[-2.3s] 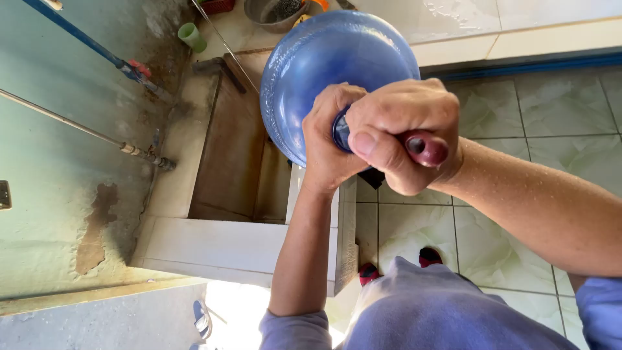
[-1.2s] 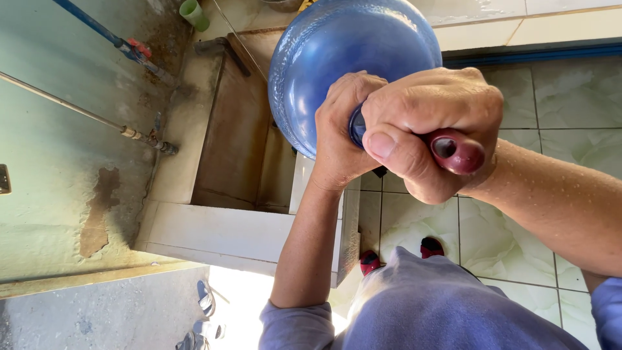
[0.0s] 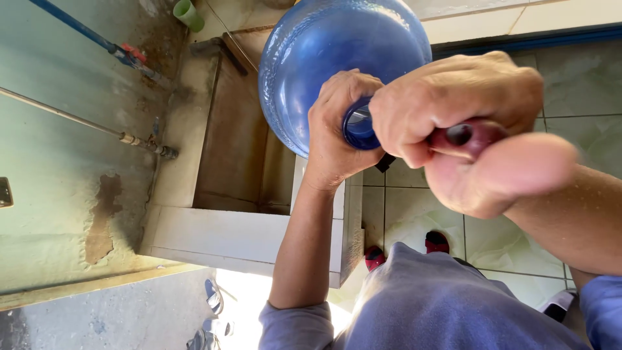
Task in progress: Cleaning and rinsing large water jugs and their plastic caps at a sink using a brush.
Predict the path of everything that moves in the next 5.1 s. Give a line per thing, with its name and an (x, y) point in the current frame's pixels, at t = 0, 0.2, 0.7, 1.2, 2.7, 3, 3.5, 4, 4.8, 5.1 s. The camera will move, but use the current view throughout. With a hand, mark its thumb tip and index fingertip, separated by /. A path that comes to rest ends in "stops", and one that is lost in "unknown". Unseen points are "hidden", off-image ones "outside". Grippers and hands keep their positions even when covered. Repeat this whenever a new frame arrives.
large blue water jug: (344, 76) (342, 75) (345, 76) (342, 73) (331, 69) (340, 69) stops
long bottle brush with maroon handle: (457, 138) (437, 141) (424, 142) (429, 123) (397, 119) (391, 109) (418, 125) (398, 109) (358, 165) (406, 114)
left hand: (393, 128)/(380, 95) (390, 130)/(374, 93) (394, 130)/(379, 92) (394, 131)/(378, 91) (387, 116)/(371, 99) (385, 113)/(366, 81) (385, 118)/(367, 84) (390, 115)/(370, 77) (380, 105)/(367, 85) (385, 119)/(375, 81)
right hand: (539, 183)/(433, 153) (479, 136)/(418, 158) (452, 150)/(409, 157) (391, 131)/(401, 152) (336, 114)/(343, 135) (329, 115)/(343, 129) (361, 107)/(368, 124) (343, 91)/(343, 116) (323, 181)/(367, 172) (351, 113)/(372, 125)

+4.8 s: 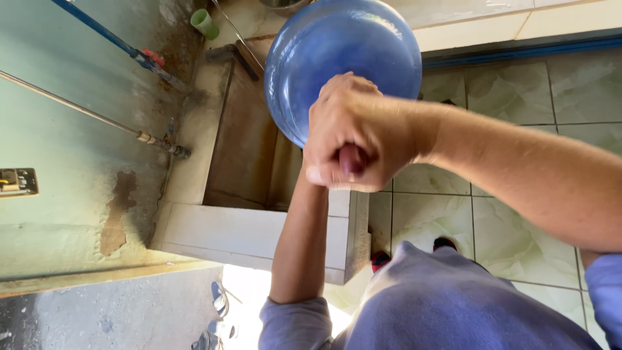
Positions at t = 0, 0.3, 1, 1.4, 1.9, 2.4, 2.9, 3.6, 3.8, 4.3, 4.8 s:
large blue water jug: (342, 70) (339, 71) (326, 113) (305, 108) (239, 132) (262, 125) (254, 129) (279, 96) (276, 105) (267, 105) (281, 120)
long bottle brush with maroon handle: (352, 157) (397, 108) (426, 145) (414, 146) (393, 172) (417, 173) (437, 170) (409, 57) (377, 40) (352, 55) (352, 55)
left hand: (378, 107)/(366, 90) (383, 120)/(371, 84) (440, 169)/(446, 140) (409, 165)/(415, 147) (331, 137)/(323, 118) (314, 115)/(296, 103) (320, 105)/(305, 87) (297, 46)/(276, 36) (269, 52)/(254, 54) (255, 87)/(243, 95) (282, 105)/(270, 110)
right hand: (320, 173)/(361, 165) (345, 109)/(365, 121) (453, 173)/(456, 193) (445, 167)/(457, 170) (466, 219)/(474, 224) (498, 238)/(510, 243) (545, 247)/(556, 256) (412, 94)/(412, 104) (376, 73)/(381, 70) (303, 110)/(297, 105) (319, 103)/(305, 103)

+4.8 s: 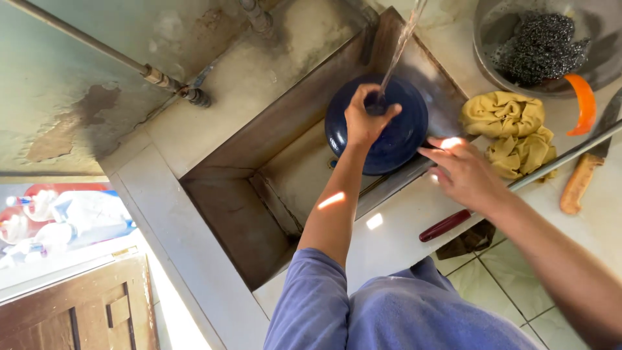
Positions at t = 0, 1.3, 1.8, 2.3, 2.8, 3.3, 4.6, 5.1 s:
large blue water jug: (377, 124) (373, 129) (274, 159) (227, 216) (312, 198) (269, 208) (339, 122) (361, 124)
left hand: (400, 107)/(380, 92) (392, 118)/(378, 108) (128, 255)/(125, 222) (96, 323)/(111, 303) (195, 263)/(212, 253) (231, 192)/(248, 165) (256, 173)/(260, 154) (351, 128)/(329, 113)
right hand: (435, 174)/(424, 153) (391, 118)/(383, 105) (407, 84)/(386, 73) (334, 138)/(326, 121) (413, 139)/(452, 122) outside/(191, 347) (474, 92)/(482, 49) (427, 110)/(409, 111)

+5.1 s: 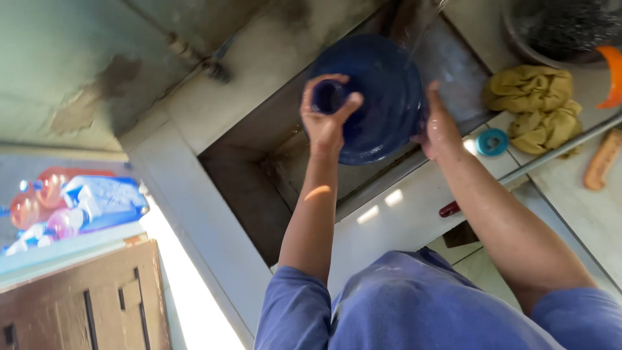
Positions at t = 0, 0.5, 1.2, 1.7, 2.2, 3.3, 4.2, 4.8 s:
large blue water jug: (365, 99) (392, 106) (388, 107) (388, 105) (389, 106) (389, 106) (341, 101) (277, 163)
left hand: (357, 98)/(334, 81) (419, 91)/(410, 72) (416, 74)/(403, 77) (414, 72)/(402, 78) (414, 73)/(402, 78) (413, 73)/(403, 80) (253, 127)/(229, 119) (115, 249)/(115, 244)
right hand: (434, 87)/(415, 91) (431, 94)/(419, 105) (415, 103)/(439, 110) (415, 103)/(440, 109) (415, 104)/(442, 109) (416, 103)/(441, 108) (449, 76)/(451, 45) (391, 64)/(381, 72)

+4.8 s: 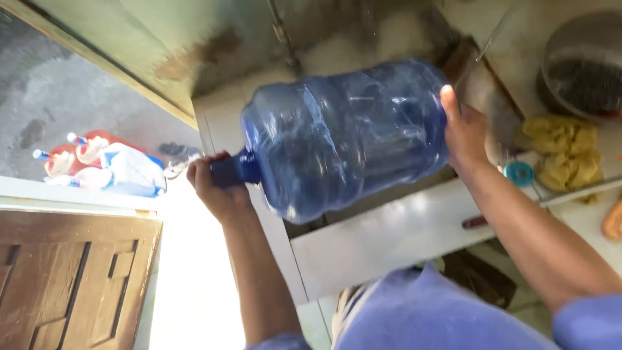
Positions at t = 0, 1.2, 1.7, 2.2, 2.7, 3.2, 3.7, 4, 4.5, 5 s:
large blue water jug: (345, 138) (374, 105) (361, 97) (354, 95) (397, 104) (415, 137) (431, 143) stops
left hand: (193, 167)/(192, 166) (252, 177)/(259, 175) (282, 163)/(293, 146) (288, 158)/(298, 145) (284, 153)/(292, 145) (441, 121)/(425, 105) (460, 134)/(452, 115) (460, 135)/(447, 117) stops
right hand: (451, 89)/(439, 98) (463, 86)/(479, 73) (354, 140)/(367, 73) (295, 155)/(306, 86) (480, 106)/(495, 76) (470, 133)/(454, 138) (464, 142)/(470, 142) (458, 146)/(467, 143) (454, 151)/(469, 142) (456, 151)/(470, 141)

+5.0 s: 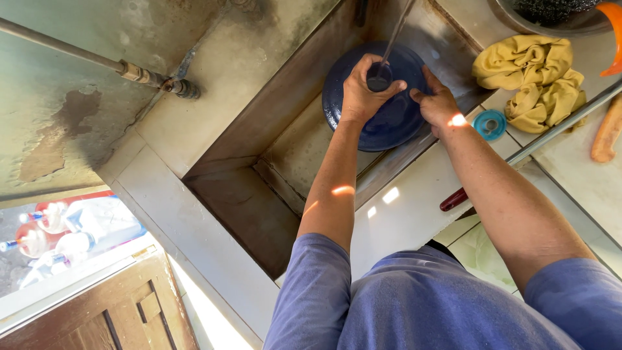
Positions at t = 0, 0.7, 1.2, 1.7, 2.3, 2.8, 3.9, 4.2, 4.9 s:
large blue water jug: (377, 97) (377, 96) (383, 96) (385, 91) (279, 194) (242, 203) (302, 122) (307, 112) (395, 61)
left hand: (406, 85)/(384, 66) (407, 86)/(385, 67) (411, 85)/(389, 67) (408, 79)/(387, 65) (88, 294)/(107, 269) (111, 300)/(128, 273) (287, 136)/(302, 117) (300, 125)/(317, 109) (331, 103)/(340, 105)
right hand: (411, 91)/(424, 66) (411, 91)/(424, 65) (414, 92)/(427, 66) (415, 85)/(428, 58) (381, 93)/(364, 95) (401, 184)/(386, 111) (220, 334)/(154, 301) (248, 267)/(204, 218) (432, 41)/(438, 5)

